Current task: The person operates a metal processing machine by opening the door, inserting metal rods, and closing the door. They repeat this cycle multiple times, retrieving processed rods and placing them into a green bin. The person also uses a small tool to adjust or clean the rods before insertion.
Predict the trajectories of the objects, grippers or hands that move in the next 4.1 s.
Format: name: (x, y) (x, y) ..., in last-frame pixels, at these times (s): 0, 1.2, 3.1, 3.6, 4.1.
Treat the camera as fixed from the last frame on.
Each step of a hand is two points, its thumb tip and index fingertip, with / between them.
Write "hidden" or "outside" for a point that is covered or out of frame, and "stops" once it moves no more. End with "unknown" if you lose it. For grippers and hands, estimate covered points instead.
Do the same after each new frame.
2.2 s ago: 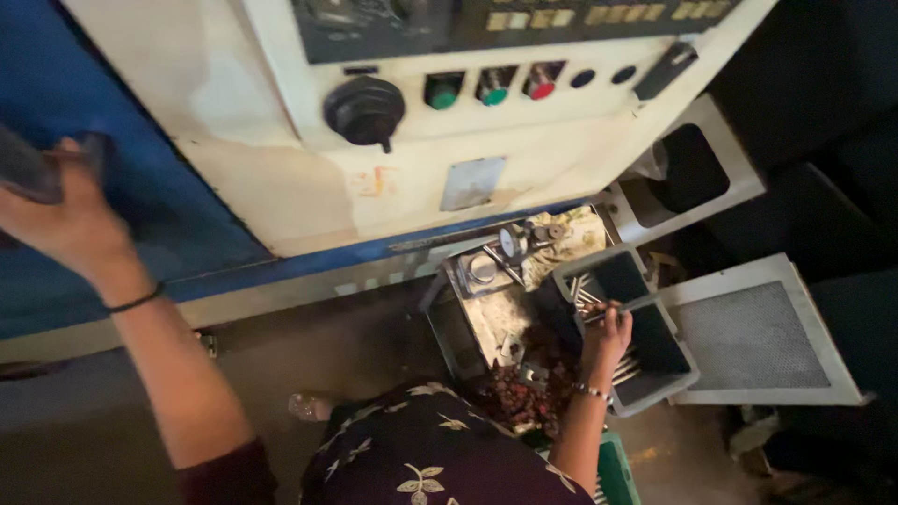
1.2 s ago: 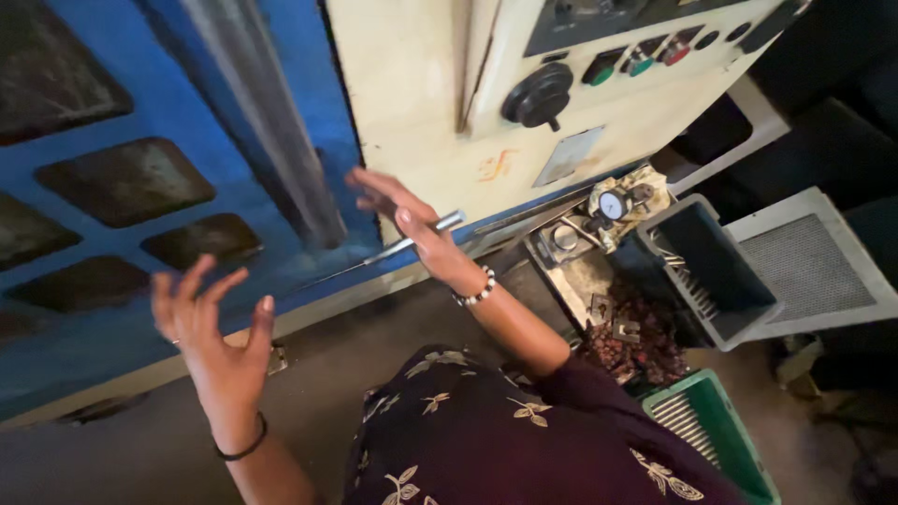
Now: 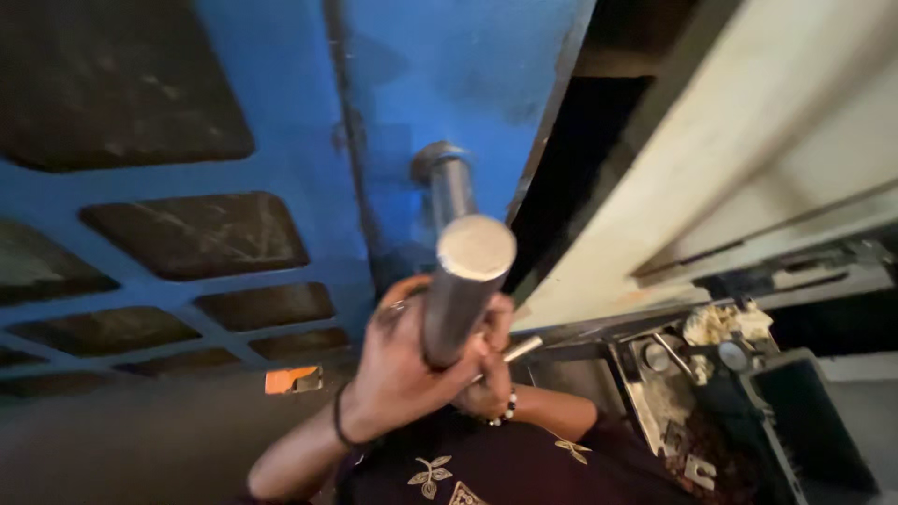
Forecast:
dull steel rod: (514, 353) (239, 162) (229, 165) (221, 159) (212, 150)
shiny machined steel rod: hidden (224, 123) (278, 168) (267, 156) (259, 140)
blue sliding machine door with dark windows: (267, 196) outside hidden hidden hidden
left hand: (479, 346)/(456, 303) outside unknown
right hand: (485, 339)/(476, 301) (252, 101)/(230, 98) (253, 169)/(253, 166) (244, 163)/(248, 159) (236, 152)/(235, 145)

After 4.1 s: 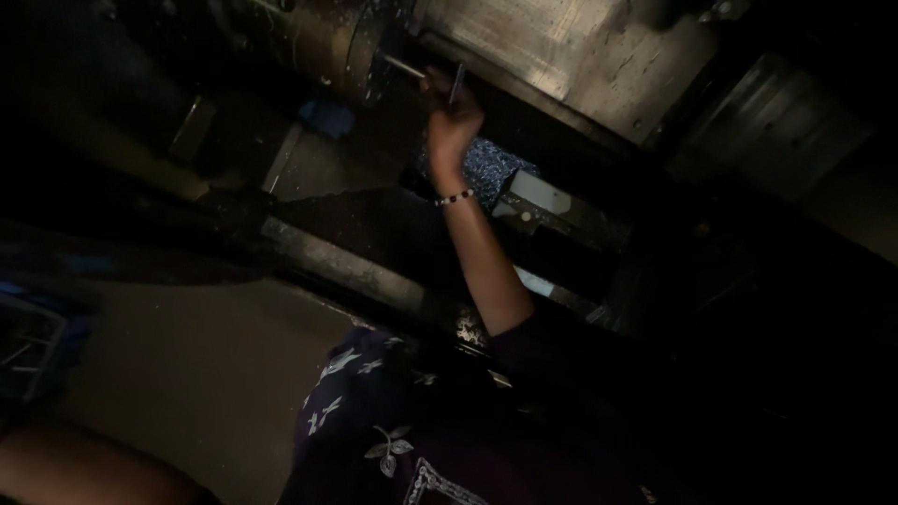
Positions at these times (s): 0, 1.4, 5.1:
shiny machined steel rod: (457, 86) (510, 235) hidden
right hand: (427, 82)/(429, 74) (506, 212)/(494, 189) unknown

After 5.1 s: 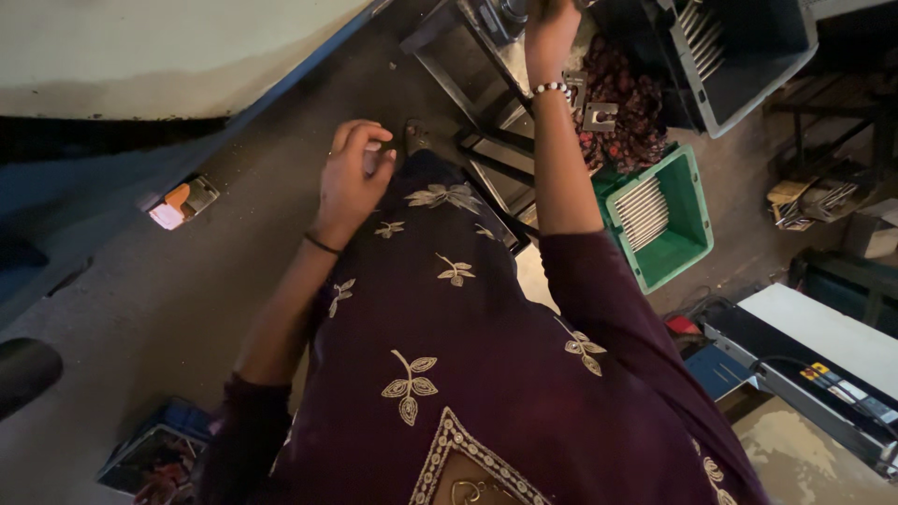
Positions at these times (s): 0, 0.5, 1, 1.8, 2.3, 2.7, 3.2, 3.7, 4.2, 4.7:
shiny machined steel rod: hidden hidden hidden outside (595, 69) (598, 170) (547, 151) (545, 155) (547, 159) (579, 162)
flat metal snap gauge: (574, 95) (574, 95) (574, 95) (574, 95) (574, 95) (574, 95) (565, 99) (609, 131) (624, 132) (579, 97)
left hand: (390, 152)/(384, 135) (392, 150)/(384, 131) (395, 153)/(388, 135) (387, 149)/(381, 132) (399, 160)/(395, 144) (456, 157)/(456, 143) (515, 113)/(535, 67) (547, 135)/(540, 141) (553, 141)/(553, 134) (528, 137)/(541, 98)

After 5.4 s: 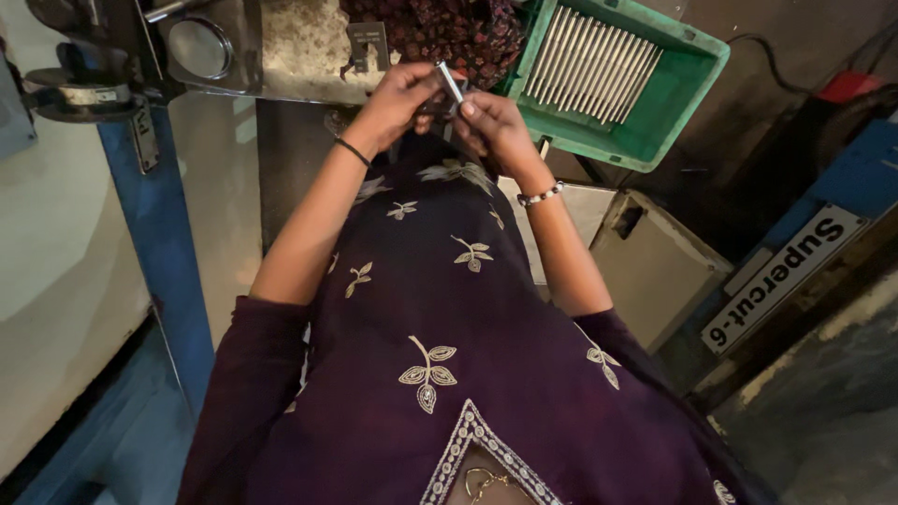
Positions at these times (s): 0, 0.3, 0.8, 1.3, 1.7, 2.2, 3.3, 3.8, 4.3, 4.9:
shiny machined steel rod: (452, 86) (457, 94) (625, 45) (662, 58) (659, 61) (659, 61) (659, 61) hidden hidden hidden
square metal snap gauge: (441, 101) (460, 101) (407, 20) hidden hidden hidden hidden hidden hidden hidden
dark red floral cloth: (442, 35) (442, 35) (442, 35) (442, 35) (442, 35) (455, 22) outside (446, 58) hidden hidden
left hand: (443, 74)/(460, 78) (461, 75)/(475, 85) (421, 1)/outside (360, 22)/outside (395, 16)/outside outside (471, 3)/outside (443, 18)/outside (471, 297)/(483, 303) (458, 406)/(461, 411)
right hand: (466, 105)/(460, 119) (466, 112)/(466, 127) (612, 41)/(609, 43) (644, 52)/(677, 39) (660, 56)/(620, 34) (641, 55)/(600, 25) outside (521, 186)/(514, 145) (492, 346)/(495, 329) (474, 423)/(476, 417)

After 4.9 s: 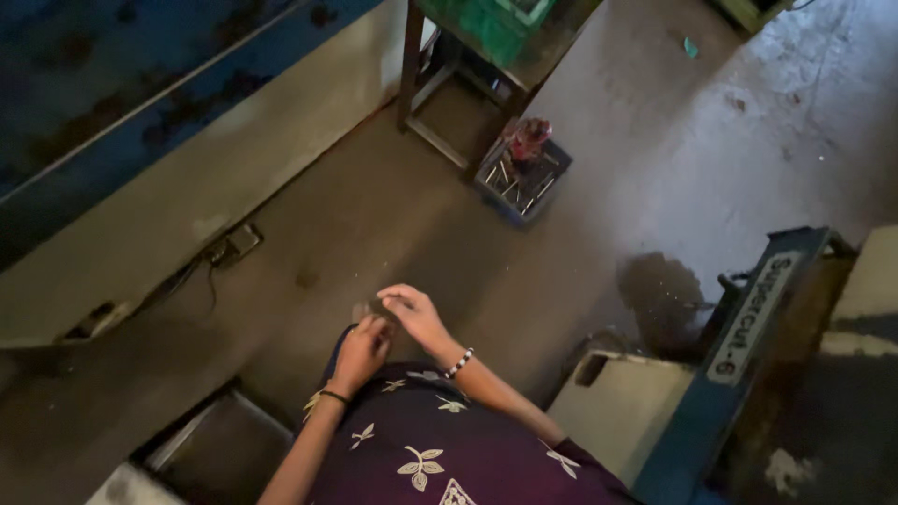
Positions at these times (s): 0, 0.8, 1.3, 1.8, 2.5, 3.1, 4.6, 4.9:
blue sliding machine door with reddish windows: (126, 91) (126, 91) (126, 91) (126, 91) (126, 91) (126, 91) (126, 91) (77, 36)
left hand: (389, 337)/(391, 323) outside unknown
right hand: (384, 299)/(380, 295) (452, 37)/(454, 23) (526, 23)/(534, 15) (517, 32)/(523, 30) (514, 8)/(519, 9) outside (323, 41)/(320, 34) (330, 33)/(323, 35)

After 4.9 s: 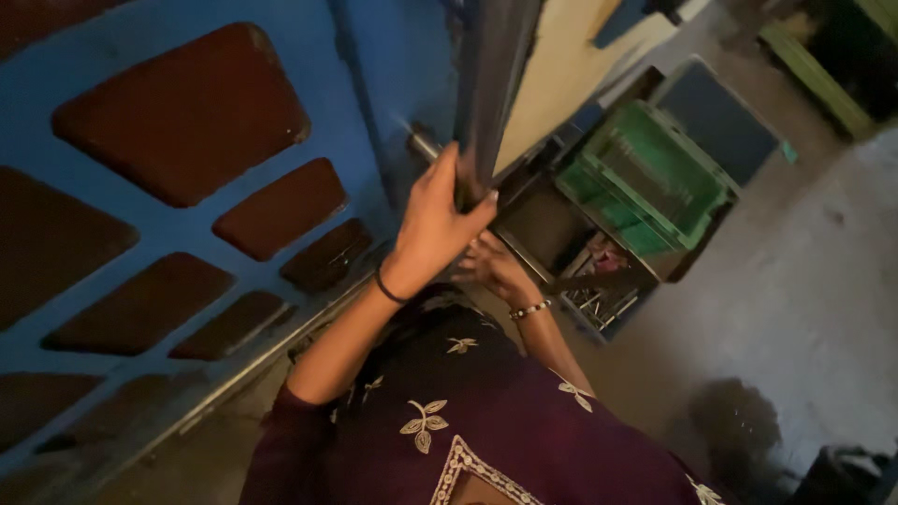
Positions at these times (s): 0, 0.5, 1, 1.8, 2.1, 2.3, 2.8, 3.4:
dark steel rod: hidden (474, 187) (465, 196) (431, 184) (394, 174) (363, 204) (247, 172) (97, 131)
blue sliding machine door with reddish windows: (210, 196) (187, 290) (137, 272) (11, 310) outside outside outside outside
left hand: (493, 196)/(457, 142) (413, 258)/(369, 217) (430, 250)/(375, 178) (273, 375)/(250, 388) (78, 468)/(67, 480) (31, 487)/(49, 504) outside (13, 485)/(30, 502)
right hand: (473, 236)/(459, 222) (495, 175)/(479, 155) (477, 174)/(470, 151) (440, 127)/(419, 149) (388, 118)/(382, 144) (334, 157)/(348, 173) outside/(4, 164) (48, 81)/(46, 114)

